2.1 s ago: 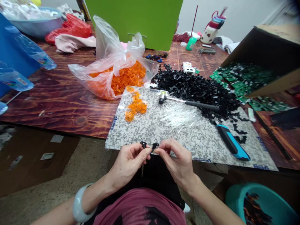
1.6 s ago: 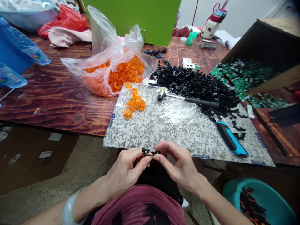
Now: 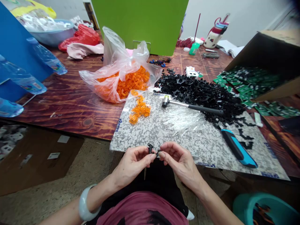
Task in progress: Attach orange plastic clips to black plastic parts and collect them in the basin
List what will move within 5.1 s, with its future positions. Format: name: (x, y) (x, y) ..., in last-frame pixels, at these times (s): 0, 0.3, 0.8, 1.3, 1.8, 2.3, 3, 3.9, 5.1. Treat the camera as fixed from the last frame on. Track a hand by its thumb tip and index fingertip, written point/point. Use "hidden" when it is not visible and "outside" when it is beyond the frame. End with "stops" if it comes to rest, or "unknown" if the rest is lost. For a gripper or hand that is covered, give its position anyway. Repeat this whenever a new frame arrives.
black plastic part: (153, 151) (153, 150) (154, 148) (153, 148) (155, 147) (155, 143) (153, 144) (153, 141) (136, 136)
left hand: (158, 155)/(156, 160) (157, 157)/(154, 166) (156, 156)/(156, 153) (152, 153)/(155, 152) (155, 151)/(157, 156) (156, 147)/(156, 153) (153, 141)/(156, 150) (153, 140)/(155, 146) (134, 137)/(137, 142)
right hand: (160, 155)/(161, 152) (158, 151)/(156, 147) (160, 143)/(159, 145) (155, 149)/(154, 151) (158, 146)/(157, 151) (158, 145)/(161, 153) (157, 141)/(155, 143) (157, 139)/(154, 145) (148, 104)/(147, 107)

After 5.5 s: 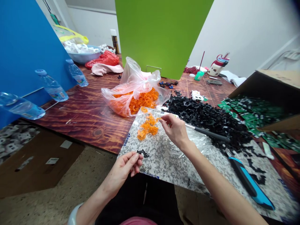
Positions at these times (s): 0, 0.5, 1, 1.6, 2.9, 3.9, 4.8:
black plastic part: (143, 153) (143, 153) (146, 153) (150, 159) (152, 159) (155, 166) outside
orange plastic clip: (158, 119) (156, 150) (160, 151) (154, 158) (152, 161) (154, 169) outside
left hand: (142, 155)/(144, 159) (142, 155)/(145, 159) (144, 154)/(147, 158) (151, 158)/(154, 165) (151, 165)/(154, 170) (150, 172)/(154, 179) (151, 175)/(159, 168)
right hand: (161, 121)/(160, 122) (161, 145)/(160, 145) (164, 148)/(163, 150) (161, 159)/(159, 158) (158, 164)/(156, 163) (158, 170)/(156, 170) outside

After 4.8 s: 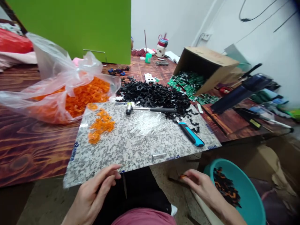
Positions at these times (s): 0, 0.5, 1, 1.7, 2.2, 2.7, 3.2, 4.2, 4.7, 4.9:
black plastic part: (194, 123) (194, 123) (198, 120) (128, 163) (123, 159) (125, 153) (123, 153) (122, 155) stops
thin clear plastic strip: hidden hidden hidden hidden (148, 132) (134, 146) (119, 160) (120, 162) stops
right hand: (187, 179)/(187, 182) (216, 139)/(214, 138) (199, 120)/(198, 122) (143, 137)/(141, 139) (150, 132)/(151, 135) (137, 147)/(136, 145) (125, 162)/(120, 164) (123, 167)/(120, 171) stops

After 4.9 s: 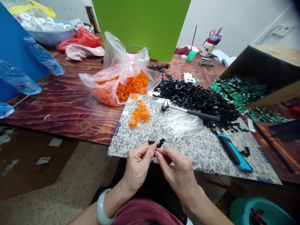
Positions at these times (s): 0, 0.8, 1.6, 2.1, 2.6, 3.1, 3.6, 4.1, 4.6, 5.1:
black plastic part: (157, 144) (156, 145) (155, 155) (152, 153) (151, 154) (152, 151) (153, 147) (156, 144) stops
left hand: (155, 147)/(161, 154) (154, 146)/(158, 152) (154, 156)/(151, 170) (149, 151)/(154, 157) (149, 155)/(149, 166) (150, 147)/(154, 154) (150, 144)/(154, 152) (158, 150)/(156, 150) (157, 148)/(155, 149) (156, 146)/(156, 150)
right hand: (159, 154)/(156, 157) (159, 155)/(158, 155) (162, 160)/(161, 160) (160, 157)/(160, 153) (155, 159)/(157, 162) (156, 157)/(156, 156) (159, 153)/(158, 153) (160, 152)/(159, 151) (157, 154)/(157, 153) (163, 148)/(158, 147)

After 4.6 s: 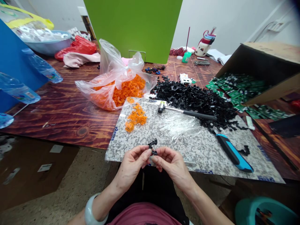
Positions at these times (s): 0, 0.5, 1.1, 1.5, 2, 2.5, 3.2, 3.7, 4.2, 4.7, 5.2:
left hand: (153, 151)/(151, 152) (152, 149)/(153, 154) (152, 152)/(155, 162) (152, 152)/(155, 163) (151, 150)/(154, 162) (150, 149)/(154, 162) (151, 151)/(153, 163) (154, 153)/(156, 152) (157, 157)/(158, 153) (154, 155)/(154, 166) (154, 153)/(155, 163)
right hand: (153, 158)/(154, 156) (159, 151)/(154, 150) (161, 148)/(154, 148) (160, 149)/(153, 149) (159, 151)/(154, 144) (157, 153)/(156, 144) (160, 150)/(157, 145) (160, 153)/(158, 151) (159, 147)/(156, 148) (157, 148)/(156, 153) (155, 148)/(154, 151)

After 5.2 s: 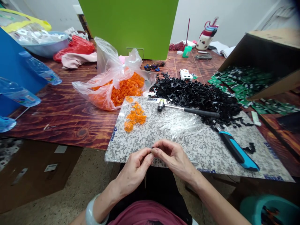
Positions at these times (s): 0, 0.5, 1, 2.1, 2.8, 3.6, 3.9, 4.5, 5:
black plastic part: (152, 149) (150, 151) (147, 147) (135, 143) (136, 144) (136, 142) (137, 144) (138, 147) (140, 148)
orange plastic clip: hidden hidden hidden hidden (145, 120) (139, 141) (139, 145) (140, 149) (141, 149)
clump of orange plastic clips: hidden hidden (139, 119) (139, 119) (144, 130) (141, 130) stops
left hand: (153, 154)/(154, 163) (149, 153)/(152, 165) (147, 149)/(150, 158) (131, 146)/(136, 150) (132, 147)/(136, 152) (137, 143)/(142, 150) (138, 144)/(144, 151) (140, 146)/(145, 155) (141, 148)/(145, 157)
right hand: (154, 149)/(153, 151) (153, 145)/(154, 154) (148, 137)/(150, 147) (156, 132)/(154, 133) (147, 120)/(148, 122) (146, 136)/(143, 139) (145, 141)/(141, 143) (146, 144)/(141, 146) (146, 147)/(142, 147)

